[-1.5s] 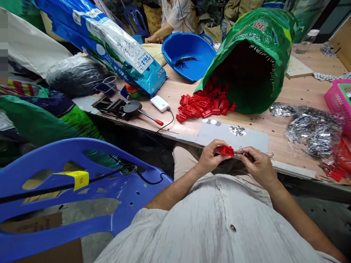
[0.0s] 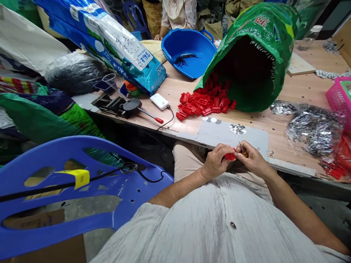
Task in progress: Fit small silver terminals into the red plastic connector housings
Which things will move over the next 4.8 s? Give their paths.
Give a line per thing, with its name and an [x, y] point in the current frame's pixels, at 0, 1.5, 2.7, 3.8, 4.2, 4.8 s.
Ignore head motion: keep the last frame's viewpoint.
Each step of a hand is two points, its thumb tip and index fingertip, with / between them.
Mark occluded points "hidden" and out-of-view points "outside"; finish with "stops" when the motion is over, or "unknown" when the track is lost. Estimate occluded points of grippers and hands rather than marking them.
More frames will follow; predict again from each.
red plastic connector housing: [230, 156] [221, 149] [226, 150] [225, 147] [222, 140] [222, 140]
small screwdriver-like tool: [242, 150] hidden [243, 146] [237, 143] [236, 147] [235, 147]
small silver terminal: hidden [244, 131] [232, 148] [232, 146] hidden hidden
left hand: [235, 159]/[236, 153] [227, 155]/[223, 146] [233, 155]/[229, 147] [231, 153]/[228, 145] [224, 146]/[228, 138] [223, 146]/[229, 137]
right hand: [234, 153]/[238, 153] [246, 131]/[246, 132] [232, 148]/[234, 148] [233, 147]/[233, 146] [232, 148]/[229, 145] [232, 147]/[227, 146]

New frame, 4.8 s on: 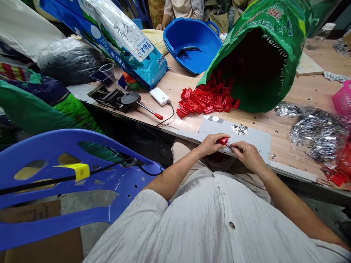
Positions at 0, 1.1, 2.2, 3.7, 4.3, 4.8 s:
red plastic connector housing: [224, 140] [224, 141] [223, 141] [219, 163] hidden hidden
small screwdriver-like tool: [237, 148] [237, 148] [236, 146] hidden [281, 157] [286, 157]
left hand: [224, 147]/[231, 138] [225, 146]/[230, 139] [225, 147]/[229, 141] [223, 160]/[218, 159] [211, 138]/[210, 135] [185, 117]/[180, 106]
right hand: [234, 148]/[228, 147] [233, 147]/[228, 147] [235, 147]/[230, 145] [272, 152]/[269, 150] [272, 158]/[273, 157] unknown

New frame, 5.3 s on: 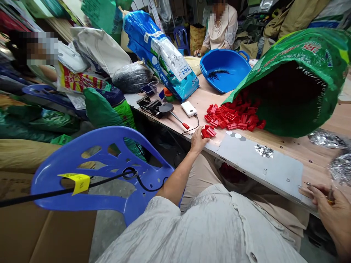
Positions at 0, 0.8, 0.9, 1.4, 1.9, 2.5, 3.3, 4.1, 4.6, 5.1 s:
red plastic connector housing: [206, 133] [233, 144] [239, 150] [251, 166] [247, 166] [250, 172] [251, 176] [253, 178] [251, 175] [244, 168]
small screwdriver-like tool: [331, 196] [306, 181] [294, 176] [276, 167] [278, 174] [269, 178] [270, 176] [267, 175] [265, 174] [276, 165]
silver spring terminal: hidden [285, 174] [274, 169] [258, 160] [259, 165] [256, 171] hidden hidden hidden hidden
left hand: [209, 138]/[205, 126] [238, 154]/[231, 138] [244, 160]/[237, 143] [257, 181]/[252, 157] [256, 174]/[249, 158] [261, 180]/[258, 169] [262, 184]/[259, 174] [263, 188]/[259, 177] [256, 185]/[249, 171] [251, 176]/[243, 164]
right hand: [311, 189]/[311, 187] [290, 176]/[291, 174] [279, 171]/[279, 169] [263, 162]/[262, 161] [263, 169]/[263, 169] [257, 173]/[255, 173] [258, 174]/[261, 175] [259, 178]/[259, 175] [260, 180]/[255, 174] [275, 156]/[273, 155]

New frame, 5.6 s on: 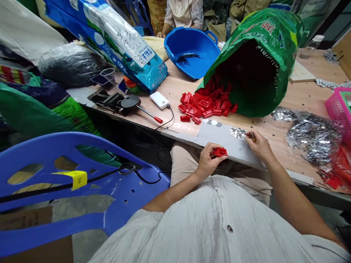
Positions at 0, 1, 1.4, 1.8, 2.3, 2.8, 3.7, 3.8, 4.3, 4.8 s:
small screwdriver-like tool: [253, 137] [240, 150] [240, 149] [239, 149] [236, 147] [234, 153] [231, 151] [234, 150] hidden hidden
small silver terminal: [245, 137] [230, 150] [228, 151] [229, 151] hidden hidden hidden hidden hidden hidden
left hand: [227, 157]/[222, 149] [233, 159]/[231, 152] [232, 156]/[226, 148] [232, 157]/[228, 151] [226, 153]/[226, 147] [222, 152]/[228, 145] [224, 154]/[226, 147] [225, 153]/[224, 144] [222, 147]/[225, 149] [222, 153]/[219, 157]
right hand: [245, 139]/[245, 137] [229, 151]/[230, 150] [231, 150]/[230, 150] [231, 151]/[230, 150] [235, 149]/[230, 144] [230, 153]/[227, 152] [230, 152]/[227, 150] [233, 152]/[229, 149] [231, 157]/[225, 148] [232, 158]/[225, 155]

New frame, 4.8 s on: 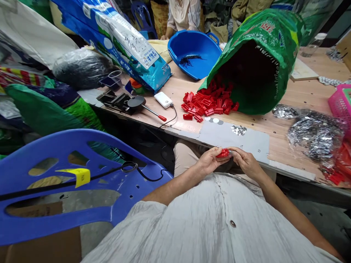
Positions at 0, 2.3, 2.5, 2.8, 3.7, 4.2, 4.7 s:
left hand: [222, 148]/[220, 152] [210, 170]/[213, 166] [209, 169]/[212, 165] [209, 165]/[215, 157] [209, 159]/[213, 151] stops
right hand: [233, 153]/[226, 151] [223, 168]/[222, 163] [224, 167]/[221, 161] [228, 169]/[225, 167] [296, 145]/[293, 138] [314, 150]/[315, 146] [318, 148]/[330, 145]

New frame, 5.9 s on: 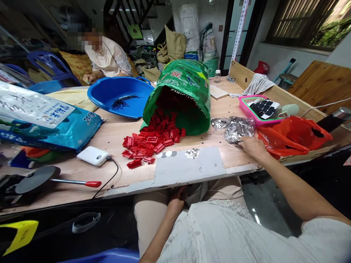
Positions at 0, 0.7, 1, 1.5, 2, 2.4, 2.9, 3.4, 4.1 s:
handful of silver terminals: hidden hidden [230, 138] [231, 137] [232, 141] [227, 149] [217, 155] stops
left hand: [184, 195]/[185, 186] [185, 195]/[186, 187] [185, 195]/[187, 187] [185, 195]/[187, 187] [186, 196]/[188, 188] [186, 195]/[188, 188] [187, 196]/[189, 188] [188, 196]/[189, 188] [191, 197]/[194, 189]
right hand: [240, 143]/[241, 142] [238, 140]/[237, 136] [231, 145]/[229, 134] [234, 142]/[233, 135] [234, 146]/[231, 139] [229, 152]/[224, 144] [221, 157]/[214, 150] [220, 159]/[215, 156] [222, 161]/[218, 160]

